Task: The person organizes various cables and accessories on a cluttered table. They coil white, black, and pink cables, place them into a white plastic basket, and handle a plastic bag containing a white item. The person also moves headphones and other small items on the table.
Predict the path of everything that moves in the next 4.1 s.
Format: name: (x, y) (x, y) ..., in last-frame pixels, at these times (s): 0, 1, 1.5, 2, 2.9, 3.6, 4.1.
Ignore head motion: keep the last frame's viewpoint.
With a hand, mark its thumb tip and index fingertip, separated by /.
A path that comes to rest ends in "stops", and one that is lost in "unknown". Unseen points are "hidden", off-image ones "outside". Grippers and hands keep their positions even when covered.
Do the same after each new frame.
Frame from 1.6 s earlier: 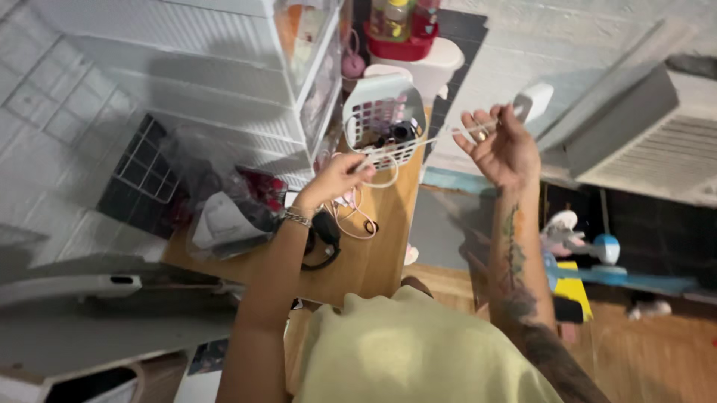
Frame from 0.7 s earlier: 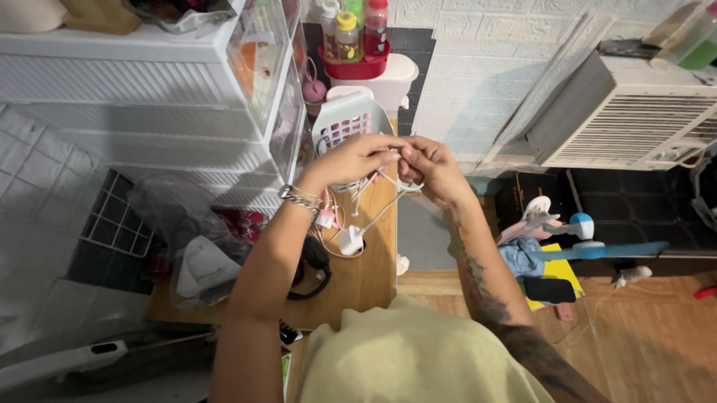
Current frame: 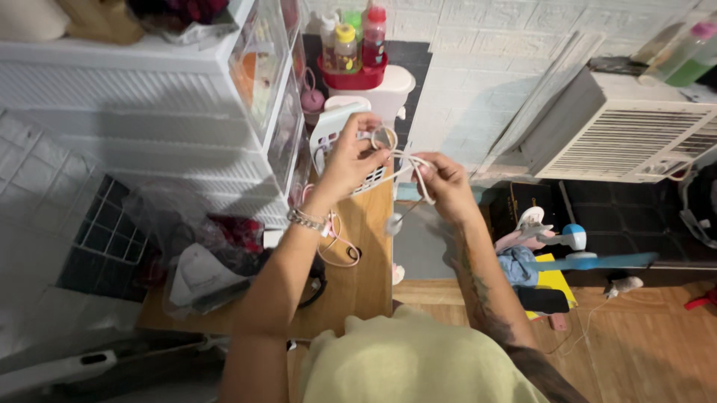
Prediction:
white charger cable with plug: (403, 160) (412, 154) (380, 209) (388, 169) (429, 156) (439, 178) (425, 168)
left hand: (386, 152)/(378, 122) (326, 114)/(323, 121) (393, 128)/(390, 145) (423, 137)/(402, 143) (417, 165)/(419, 166) (409, 184)/(408, 197) (345, 149)/(358, 150)
right hand: (422, 168)/(414, 159) (521, 132)/(519, 143) (433, 155)/(461, 147) (419, 145)/(417, 147) (537, 104)/(536, 75) (450, 164)/(442, 169) (461, 165)/(456, 163)

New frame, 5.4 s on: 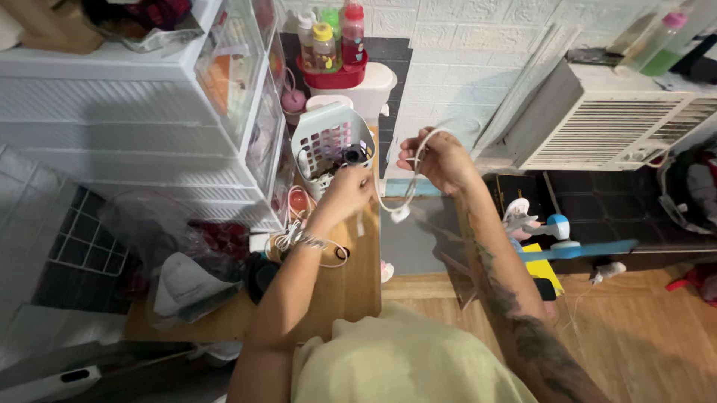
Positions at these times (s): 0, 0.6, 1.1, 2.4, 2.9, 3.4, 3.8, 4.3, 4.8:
white charger cable with plug: (410, 179) (435, 149) (395, 155) (382, 109) (395, 118) (346, 88) (376, 122) (410, 147) (365, 146)
left hand: (378, 190)/(376, 191) (426, 173)/(423, 175) (397, 126)/(395, 138) (368, 101)/(371, 97) (389, 104)/(394, 101) (339, 74)/(341, 71) (365, 110)/(374, 108) (389, 153)/(393, 163) (366, 157)/(370, 114)
right hand: (427, 130)/(419, 137) (458, 91)/(440, 106) (402, 362)/(383, 304) (443, 156)/(447, 125) (411, 148)/(406, 129) (449, 160)/(437, 168) (441, 187)/(445, 168) (456, 53)/(445, 72) (419, 135)/(419, 143)

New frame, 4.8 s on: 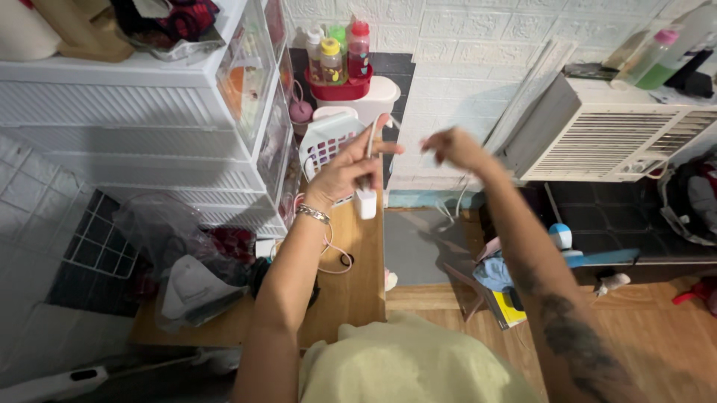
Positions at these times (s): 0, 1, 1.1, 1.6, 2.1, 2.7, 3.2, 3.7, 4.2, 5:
white charger cable with plug: (373, 151) (382, 166) (378, 164) (366, 170) (384, 178) (377, 181) (362, 167) (364, 160) (357, 143) (390, 194)
left hand: (374, 162)/(379, 120) (364, 138)/(368, 157) (359, 141)/(370, 155) (360, 151)/(370, 127) (369, 152)/(379, 173) (386, 175)/(385, 187) (342, 140)/(347, 159) (339, 133)/(342, 151) (357, 149)/(353, 120) (381, 172)/(386, 185)
right hand: (426, 142)/(425, 149) (389, 151)/(389, 166) (391, 147)/(395, 162) (382, 168)/(379, 173) (395, 148)/(396, 153) (392, 182)/(388, 177) (423, 196)/(412, 165) (396, 159)/(394, 163) (388, 208)/(386, 204) (421, 187)/(424, 172)

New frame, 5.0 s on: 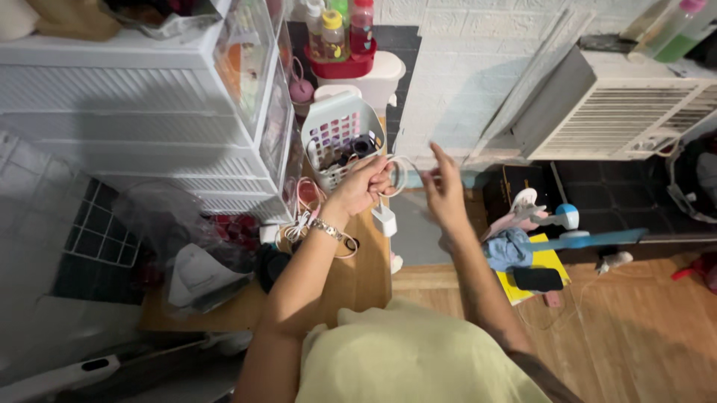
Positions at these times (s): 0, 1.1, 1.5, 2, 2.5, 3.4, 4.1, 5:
white charger cable with plug: (392, 179) (400, 176) (399, 176) (388, 176) (401, 186) (401, 163) (414, 159) (399, 170)
left hand: (382, 157)/(387, 170) (385, 160)/(392, 171) (387, 162)/(390, 174) (384, 163)/(384, 175) (398, 171)/(404, 177) (383, 145)/(389, 160) (405, 172)/(390, 168) (363, 172)/(350, 163)
right hand: (424, 171)/(427, 155) (413, 173)/(402, 169) (431, 157)/(423, 162) (425, 160)/(421, 147) (411, 159)/(402, 159) (426, 158)/(393, 162) (407, 165)/(398, 180) (397, 175)/(390, 187)

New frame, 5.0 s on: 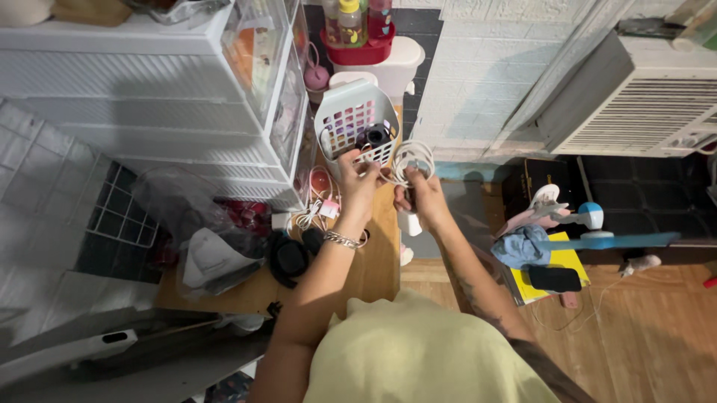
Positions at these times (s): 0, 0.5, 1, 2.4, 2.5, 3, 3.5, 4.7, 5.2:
white charger cable with plug: (412, 163) (408, 164) (404, 184) (423, 176) (423, 172) (420, 174) (429, 174) (415, 188) (407, 193)
left hand: (375, 164)/(362, 154) (391, 168)/(384, 162) (402, 164)/(401, 168) (422, 142)/(407, 129) (414, 159)/(397, 153) (435, 218)/(432, 215) (389, 189)/(384, 188) (415, 192)/(416, 186) (406, 180)/(401, 171)
right hand: (409, 168)/(401, 180) (402, 173)/(396, 174) (413, 175)/(402, 181) (441, 151)/(425, 159) (444, 151)/(426, 158) (448, 153)/(426, 154) (461, 154)/(442, 159) (426, 160)/(425, 173) (414, 168)/(412, 177)

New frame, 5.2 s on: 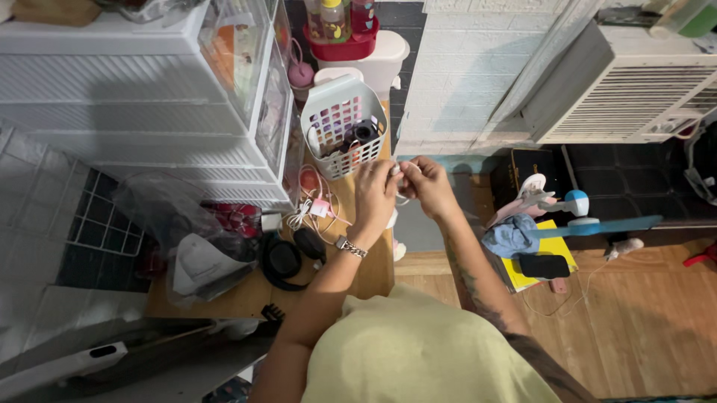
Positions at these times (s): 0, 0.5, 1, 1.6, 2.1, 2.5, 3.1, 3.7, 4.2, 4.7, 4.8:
white charger cable with plug: (399, 188) (395, 186) (378, 121) (350, 123) (351, 113) (352, 111) (343, 121) (343, 135) (324, 142) stops
pink charger cable: (323, 210) (323, 210) (323, 210) (323, 210) (323, 210) (323, 210) (323, 210) (323, 210) (323, 210) (320, 225) (321, 226)
left hand: (398, 175)/(392, 166) (393, 158)/(384, 142) (374, 90)/(368, 80) (341, 107)/(341, 105) (343, 103)/(334, 95) (342, 100)/(338, 97) (330, 120)/(330, 123) (330, 139)/(331, 141) (331, 169)/(336, 162) (321, 195)/(324, 192) (325, 183)/(328, 178)
right hand: (405, 163)/(404, 172) (409, 165)/(399, 176) (405, 157)/(405, 146) (361, 102)/(377, 111) (363, 97)/(361, 88) (363, 100)/(374, 85) (347, 124)/(353, 116) (350, 118)/(351, 116) (366, 161)/(358, 160) (374, 173)/(365, 166) (377, 168)/(367, 162)

